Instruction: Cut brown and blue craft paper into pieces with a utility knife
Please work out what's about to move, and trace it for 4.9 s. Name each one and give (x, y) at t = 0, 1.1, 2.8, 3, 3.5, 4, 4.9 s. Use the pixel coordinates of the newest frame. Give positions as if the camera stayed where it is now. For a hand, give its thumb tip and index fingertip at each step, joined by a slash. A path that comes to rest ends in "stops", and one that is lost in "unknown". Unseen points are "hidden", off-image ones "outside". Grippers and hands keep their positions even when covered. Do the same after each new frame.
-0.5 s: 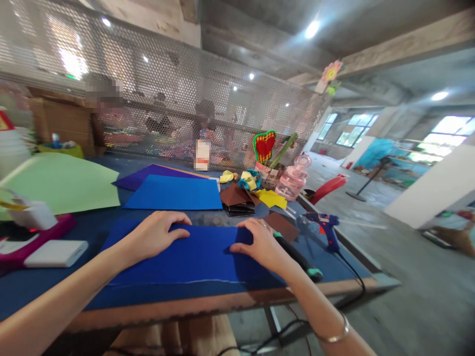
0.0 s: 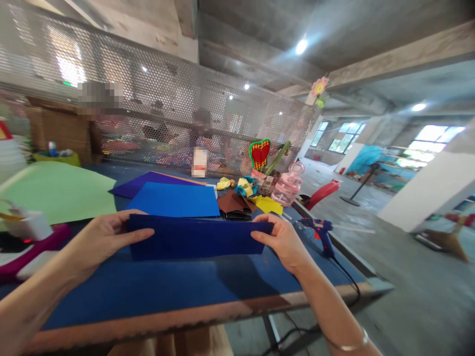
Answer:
dark blue craft paper strips: (197, 237) (196, 238) (191, 249) (191, 250) (193, 252) (203, 252) (200, 247)
left hand: (156, 230)/(152, 220) (163, 237)/(158, 237) (154, 239)/(147, 234) (151, 242)/(149, 234) (148, 236)/(142, 236) (164, 249)/(166, 231) (189, 254)/(192, 224)
right hand: (250, 234)/(252, 225) (246, 237)/(243, 238) (245, 246)/(244, 238) (244, 247)/(245, 234) (243, 245)/(245, 233) (246, 236)/(247, 241) (256, 234)/(257, 221)

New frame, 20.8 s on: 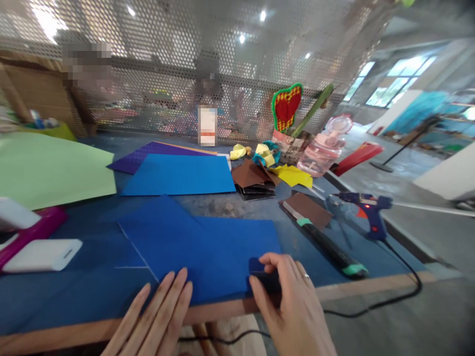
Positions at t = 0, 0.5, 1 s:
dark blue craft paper strips: (200, 252) (196, 250) (191, 249)
right hand: (252, 277)/(260, 265) (220, 287)/(244, 255) (225, 275)/(237, 266)

